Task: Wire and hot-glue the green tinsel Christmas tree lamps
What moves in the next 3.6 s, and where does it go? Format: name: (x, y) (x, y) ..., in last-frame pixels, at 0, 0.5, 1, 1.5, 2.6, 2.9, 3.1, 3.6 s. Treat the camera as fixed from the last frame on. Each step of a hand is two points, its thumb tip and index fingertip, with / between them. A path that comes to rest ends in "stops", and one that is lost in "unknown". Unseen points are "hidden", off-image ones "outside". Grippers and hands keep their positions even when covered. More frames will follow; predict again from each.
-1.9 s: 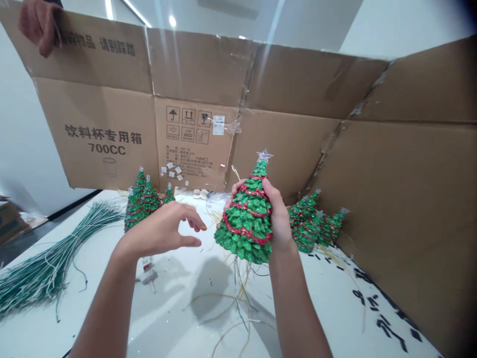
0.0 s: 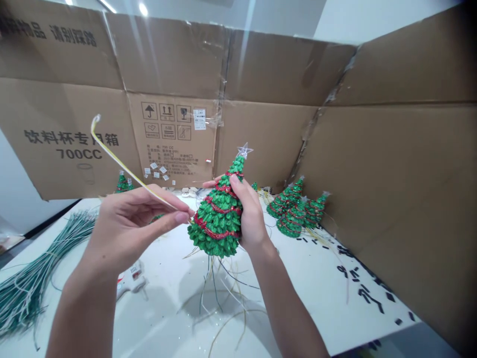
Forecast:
yellow and white LED wire: (134, 177) (153, 174) (160, 168) (154, 176) (141, 295) (137, 294) (145, 290) (126, 282)
left hand: (189, 214)/(185, 209) (200, 215)/(199, 211) (207, 214)/(207, 212) (210, 225)/(207, 225) (203, 236)/(209, 236) (196, 227)/(203, 232) (200, 227)/(204, 232) (202, 232)/(200, 238)
right hand: (232, 174)/(216, 179) (225, 178)/(222, 186) (228, 178)/(225, 190) (231, 179)/(221, 185) (231, 179)/(220, 181) (224, 183)/(217, 183) (223, 182)/(220, 190) (224, 181)/(220, 192)

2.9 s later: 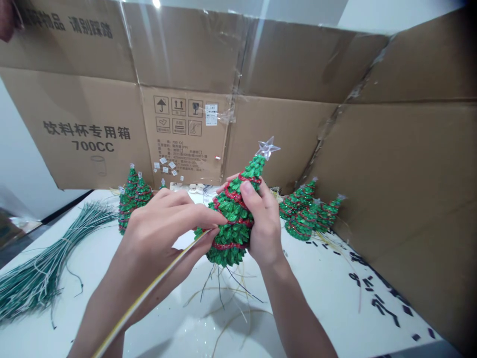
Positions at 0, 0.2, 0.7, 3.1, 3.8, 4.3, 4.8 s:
green Christmas tree lamp with red garland and star: (235, 213) (235, 213) (231, 216) (226, 208) (232, 205) (241, 198) (250, 194)
yellow and white LED wire: (153, 288) (160, 284) (142, 275) (223, 157) (233, 164) (228, 205) (227, 214)
left hand: (211, 224)/(219, 230) (214, 224)/(219, 230) (217, 230)/(216, 236) (222, 203)/(227, 206) (226, 207)/(227, 208) (221, 214)/(213, 228) (214, 224)/(191, 244)
right hand: (241, 180)/(233, 180) (240, 179)/(236, 188) (241, 179)/(235, 190) (228, 178)/(228, 187) (234, 177)/(236, 184) (250, 170)/(253, 178) (261, 167)/(262, 176)

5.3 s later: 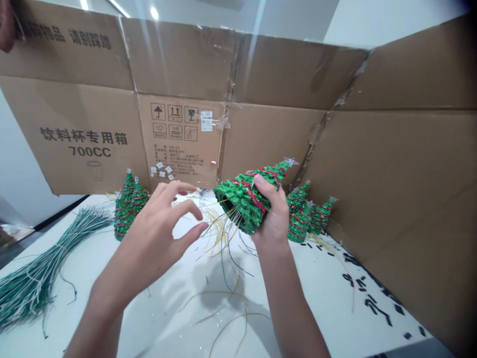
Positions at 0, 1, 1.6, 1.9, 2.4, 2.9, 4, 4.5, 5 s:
green Christmas tree lamp with red garland and star: (250, 195) (226, 206) (235, 207) (238, 209) (234, 207) (229, 208) (220, 205) stops
left hand: (206, 224)/(199, 226) (218, 209)/(223, 218) (218, 213)/(219, 220) (214, 216)/(221, 223) (214, 213)/(220, 220) (214, 212)/(217, 223) (205, 209)/(211, 219) (212, 208)/(215, 223) (207, 211)/(213, 222)
right hand: (254, 175)/(264, 175) (232, 181)/(235, 186) (236, 191)/(247, 186) (241, 199)/(255, 183) (237, 196)/(244, 184) (239, 191)/(242, 185) (229, 191)/(231, 181) (233, 193)/(230, 193) (231, 193)/(226, 192)

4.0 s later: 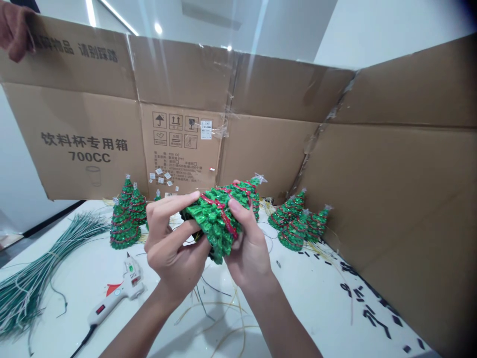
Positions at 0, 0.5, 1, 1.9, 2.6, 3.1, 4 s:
right hand: (228, 199)/(230, 190) (233, 202)/(229, 201) (231, 201)/(226, 200) (228, 204)/(226, 204) (233, 207)/(232, 204) (234, 208)/(231, 198) (234, 201)/(237, 203)

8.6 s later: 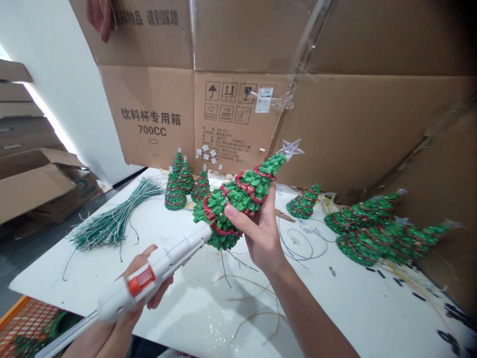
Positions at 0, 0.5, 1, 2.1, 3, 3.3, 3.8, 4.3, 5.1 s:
green Christmas tree lamp with red garland and star: (238, 201) (238, 201) (256, 192) (269, 193) (289, 191) (285, 192) (287, 191) (273, 190) (275, 190)
white hot glue gun with orange trigger: hidden hidden (147, 219) (178, 238) stops
right hand: (224, 209)/(249, 180) (224, 208)/(248, 180) (258, 179)/(268, 177) (288, 173)/(285, 179) (305, 184)/(303, 168) (302, 184)/(297, 163) (295, 187)/(297, 158) (291, 187)/(291, 159) (289, 194)/(291, 164)

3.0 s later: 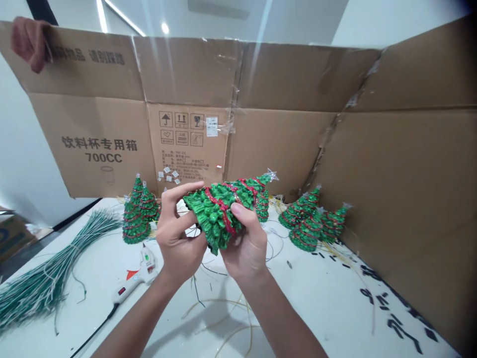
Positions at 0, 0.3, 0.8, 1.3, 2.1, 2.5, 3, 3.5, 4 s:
green Christmas tree lamp with red garland and star: (224, 207) (221, 209) (221, 208) (211, 209) (214, 208) (215, 209) (218, 207) (219, 208) (224, 206)
left hand: (216, 214)/(218, 218) (219, 215)/(217, 219) (215, 212)/(217, 216) (199, 209)/(203, 223) (201, 212)/(207, 223) (207, 213)/(209, 225) (210, 214)/(213, 223) (211, 215)/(211, 229) (215, 219)/(208, 229)
right hand: (230, 201)/(234, 186) (228, 201)/(230, 182) (221, 205)/(227, 179) (217, 206)/(226, 179) (219, 211)/(226, 183) (220, 213)/(230, 184) (224, 210)/(234, 183) (223, 211)/(234, 184) (228, 218)/(250, 180)

